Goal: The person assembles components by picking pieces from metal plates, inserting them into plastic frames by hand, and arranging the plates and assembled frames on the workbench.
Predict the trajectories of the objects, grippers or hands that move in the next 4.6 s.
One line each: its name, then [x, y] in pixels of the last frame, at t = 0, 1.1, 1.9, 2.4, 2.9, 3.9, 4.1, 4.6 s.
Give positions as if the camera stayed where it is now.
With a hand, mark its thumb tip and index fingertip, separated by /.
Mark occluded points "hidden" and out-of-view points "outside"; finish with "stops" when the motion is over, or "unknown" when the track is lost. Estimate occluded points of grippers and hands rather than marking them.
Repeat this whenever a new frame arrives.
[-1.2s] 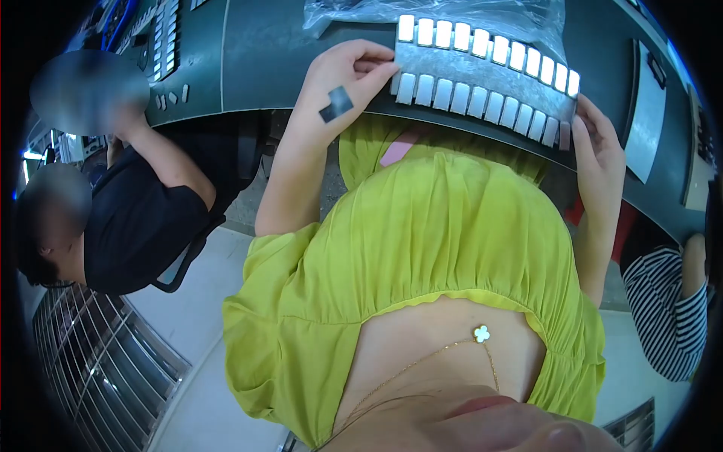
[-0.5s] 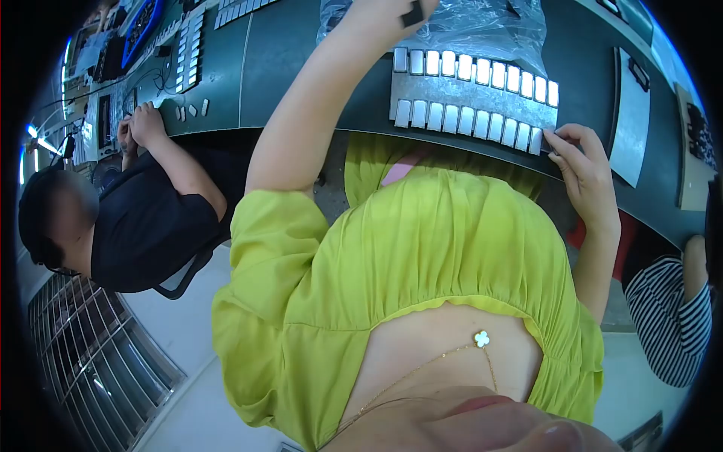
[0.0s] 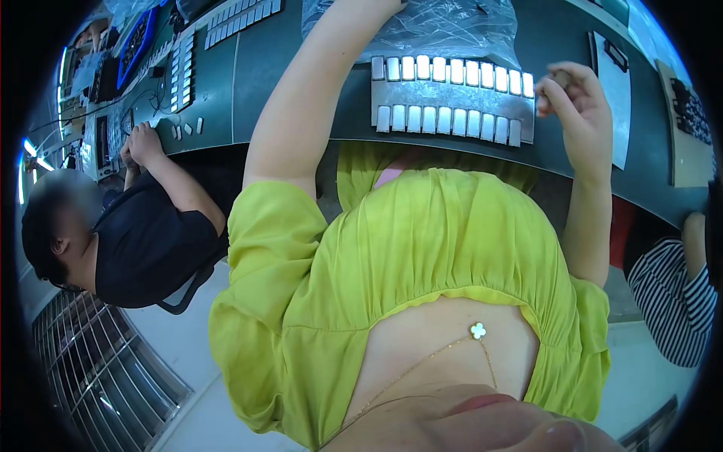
small silver metal piece: [559, 79] outside outside outside outside [462, 4] [618, 52] [622, 53]
black plastic frame: hidden outside outside outside outside [462, 2] [619, 52] [622, 53]
left hand: outside [419, 1]/outside [435, 16]/outside [437, 15]/outside [416, 5]/outside [423, 3]/[432, 3] outside outside
right hand: [549, 85]/[550, 71] outside outside outside/[454, 3] outside/[446, 1] [489, 1]/outside [628, 64]/[628, 56] [630, 65]/[631, 57]

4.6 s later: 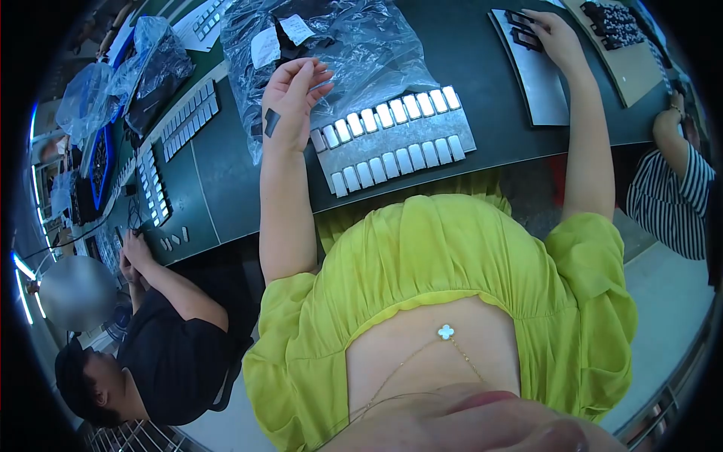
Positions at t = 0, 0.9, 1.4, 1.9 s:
left hand: [306, 64]/[313, 60] [313, 60]/[307, 49] [318, 38]/[317, 31] [316, 75]/[310, 52]
right hand: [536, 23]/[534, 15] [542, 20]/[536, 5] [472, 99]/[460, 83] [455, 108]/[441, 85]

